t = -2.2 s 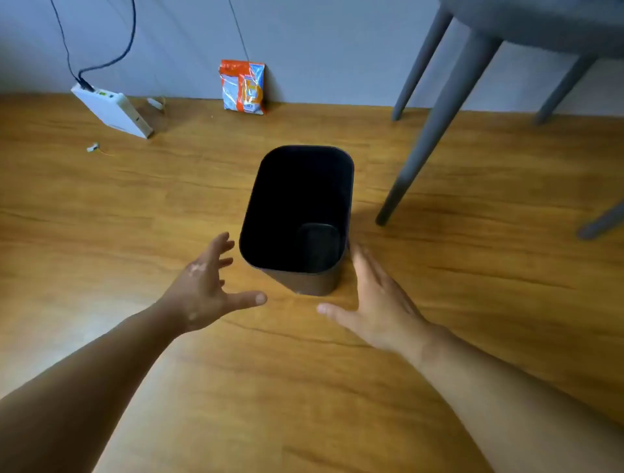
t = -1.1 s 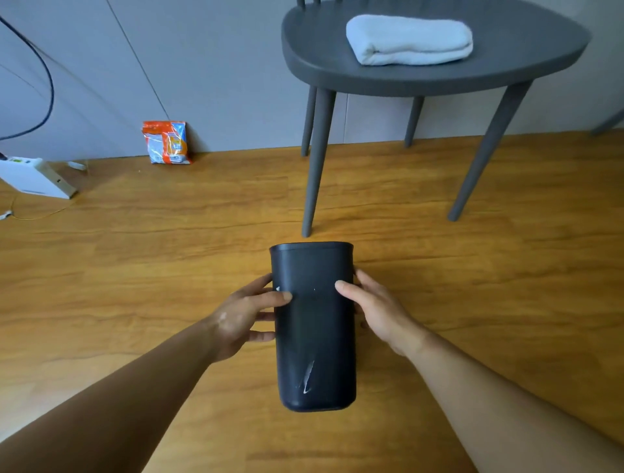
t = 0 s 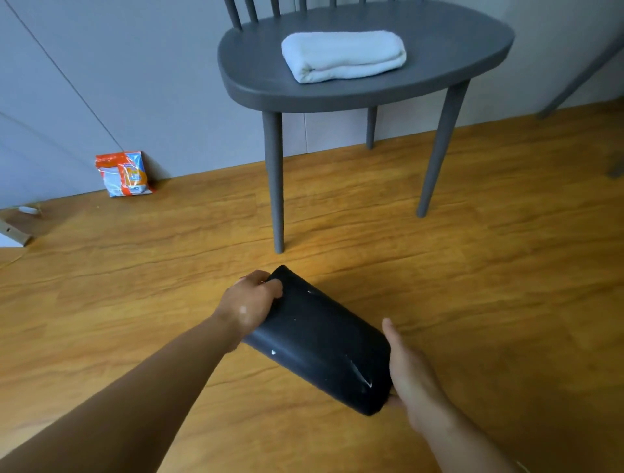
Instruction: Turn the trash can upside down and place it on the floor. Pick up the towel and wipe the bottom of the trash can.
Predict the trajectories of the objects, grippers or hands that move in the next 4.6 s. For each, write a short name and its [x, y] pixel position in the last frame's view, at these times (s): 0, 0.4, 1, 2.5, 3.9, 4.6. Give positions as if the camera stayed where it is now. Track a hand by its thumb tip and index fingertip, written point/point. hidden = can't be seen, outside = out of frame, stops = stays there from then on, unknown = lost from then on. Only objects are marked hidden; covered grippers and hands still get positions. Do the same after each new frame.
black plastic trash can: [320, 339] [312, 325] [313, 333] [267, 238] [314, 329] [309, 337]
white folded towel: [343, 55] [343, 55] [343, 55] [334, 53] [349, 316] [341, 304]
left hand: [279, 286]/[283, 283] [266, 398]/[254, 328] [295, 438]/[245, 353] [314, 73]/[283, 48] [266, 341]/[247, 300] [266, 368]/[247, 316]
right hand: [383, 315]/[374, 348] [350, 371]/[377, 311] [357, 415]/[383, 326] [342, 73]/[334, 60] [355, 305]/[351, 281] [324, 333]/[332, 288]

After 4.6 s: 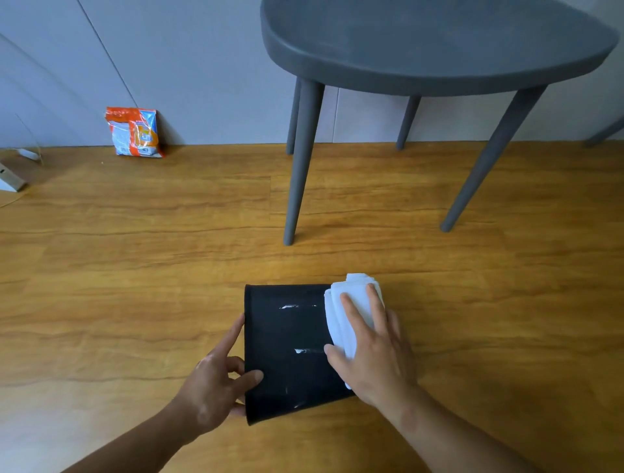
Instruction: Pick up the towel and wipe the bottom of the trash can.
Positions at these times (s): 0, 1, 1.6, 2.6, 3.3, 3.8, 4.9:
white folded towel: [353, 317] [360, 321] [367, 333] [362, 339] [386, 324] [371, 319] [339, 310]
left hand: [258, 375]/[246, 311] [267, 385]/[247, 316] [266, 385]/[248, 315] [265, 389]/[248, 319] stops
right hand: [329, 347]/[344, 297] [346, 350]/[351, 308] [351, 362]/[356, 320] [359, 367]/[355, 328] [377, 343]/[376, 306] [367, 342]/[362, 304] [343, 332]/[327, 297]

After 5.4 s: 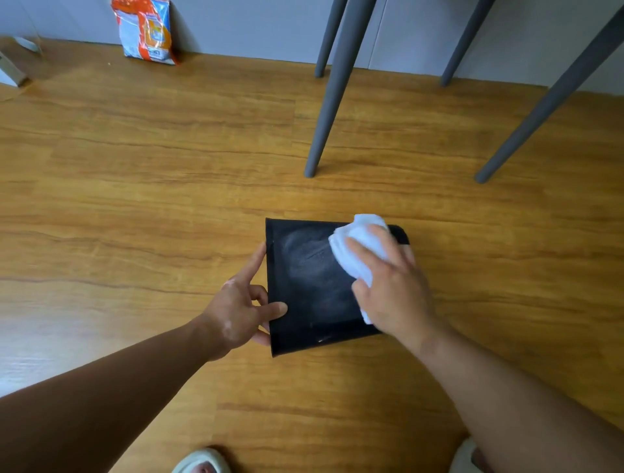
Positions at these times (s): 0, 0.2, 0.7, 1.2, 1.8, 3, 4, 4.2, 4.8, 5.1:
black plastic trash can: [335, 283] [337, 281] [339, 283] [341, 284] [341, 285] [340, 285] [348, 289] stops
white folded towel: [361, 253] [370, 231] [392, 236] [416, 254] [409, 245] [398, 221] [326, 279] [416, 265] [336, 286] [417, 265]
left hand: [284, 309]/[268, 240] [286, 306]/[267, 237] [287, 308]/[269, 238] [287, 311]/[273, 242] [288, 312]/[274, 242] [291, 313]/[274, 244] [291, 311]/[279, 247] [292, 313]/[278, 245] [297, 311]/[283, 246] [294, 314]/[284, 247]
right hand: [362, 278]/[349, 240] [353, 244]/[355, 213] [373, 251]/[380, 218] [401, 269]/[409, 236] [397, 259]/[405, 226] [383, 232]/[393, 210] [326, 320]/[316, 275] [412, 289]/[409, 253] [310, 331]/[326, 277] [403, 285]/[417, 246]

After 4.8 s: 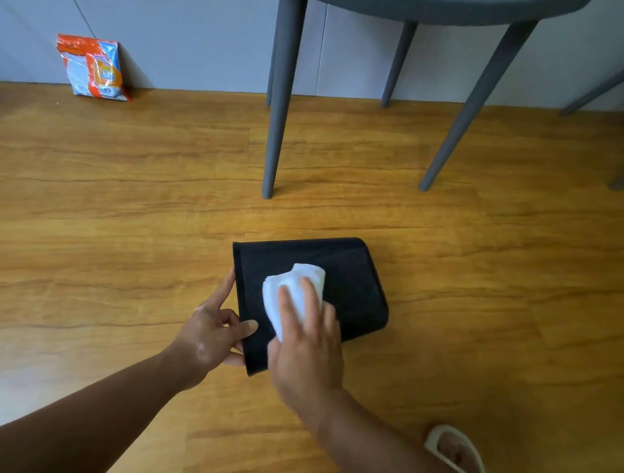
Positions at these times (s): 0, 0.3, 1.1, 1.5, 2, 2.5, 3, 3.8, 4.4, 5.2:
white folded towel: [293, 298] [367, 270] [349, 265] [325, 290] [344, 290] [320, 278] [325, 237] [289, 278] [304, 268] [369, 261]
right hand: [271, 345]/[282, 291] [356, 291]/[365, 253] [344, 280]/[345, 241] [333, 278]/[321, 280] [352, 285]/[352, 253] [338, 276]/[338, 236] [313, 247]/[319, 218] [287, 309]/[280, 267] [297, 300]/[296, 258] [355, 280]/[363, 248]

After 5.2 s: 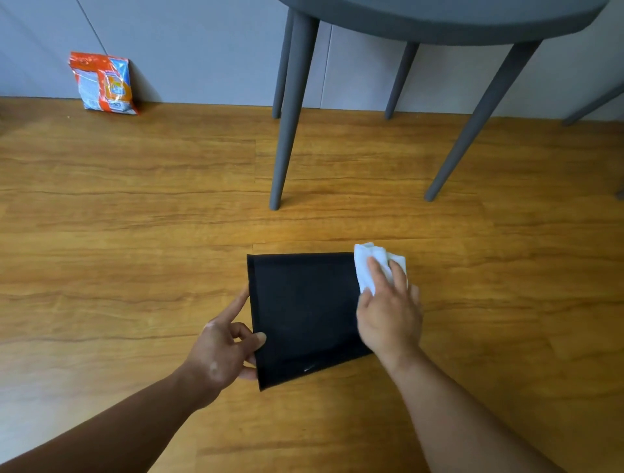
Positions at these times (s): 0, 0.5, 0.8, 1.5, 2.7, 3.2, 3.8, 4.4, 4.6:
black plastic trash can: [319, 315] [318, 316] [319, 314] [339, 318] [326, 313] [326, 316] [328, 314] [330, 305] [330, 308]
white folded towel: [378, 273] [370, 292] [371, 292] [383, 284] [323, 268] [315, 268] [356, 262] [393, 266] [386, 271]
left hand: [263, 337]/[250, 283] [262, 336]/[249, 283] [268, 394]/[249, 315] [279, 329]/[273, 274] [269, 324]/[262, 279] [269, 328]/[258, 282] [272, 321]/[261, 275] [268, 304]/[257, 266] [270, 307]/[262, 265]
right hand: [365, 293]/[372, 260] [357, 323]/[362, 285] [360, 320]/[365, 283] [373, 290]/[376, 275] [324, 281]/[316, 253] [316, 269]/[312, 251] [361, 256]/[353, 243] [393, 270]/[395, 244] [374, 285]/[380, 257]

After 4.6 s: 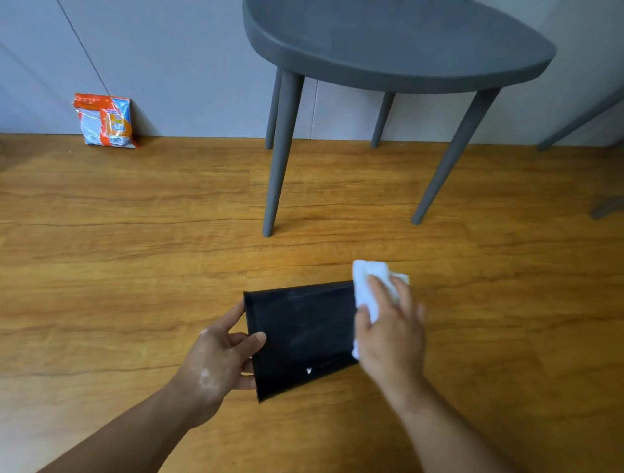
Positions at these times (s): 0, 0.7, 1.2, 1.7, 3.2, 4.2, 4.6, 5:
white folded towel: [373, 296] [325, 306] [367, 302] [388, 299] [301, 309] [341, 297] [360, 290] [269, 306]
right hand: [363, 310]/[368, 283] [310, 339]/[316, 297] [347, 330]/[357, 294] [374, 318]/[380, 287] [301, 342]/[298, 296] [330, 320]/[334, 283] [362, 291]/[353, 274] [272, 311]/[261, 278]

